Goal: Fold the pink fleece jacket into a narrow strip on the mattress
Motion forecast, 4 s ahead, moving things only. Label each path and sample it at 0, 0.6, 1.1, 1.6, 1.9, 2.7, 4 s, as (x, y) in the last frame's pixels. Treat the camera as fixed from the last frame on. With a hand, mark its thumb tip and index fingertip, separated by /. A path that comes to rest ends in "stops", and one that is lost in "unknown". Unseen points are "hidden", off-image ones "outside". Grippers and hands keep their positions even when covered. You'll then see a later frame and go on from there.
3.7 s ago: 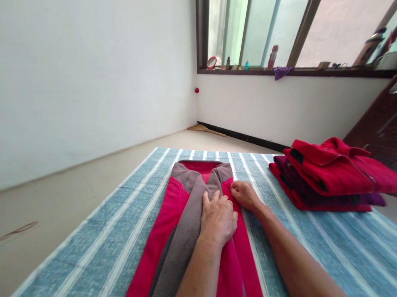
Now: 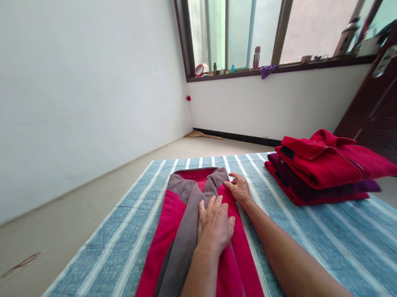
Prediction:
left hand: (232, 217)/(229, 208) (232, 216)/(229, 208) (230, 211)/(229, 208) (221, 207)/(226, 202) (218, 204)/(224, 201) (214, 207)/(208, 198) (217, 210)/(209, 200)
right hand: (224, 181)/(227, 176) (217, 188)/(213, 184) (216, 189)/(212, 183) (215, 188)/(211, 181) (213, 190)/(208, 182) stops

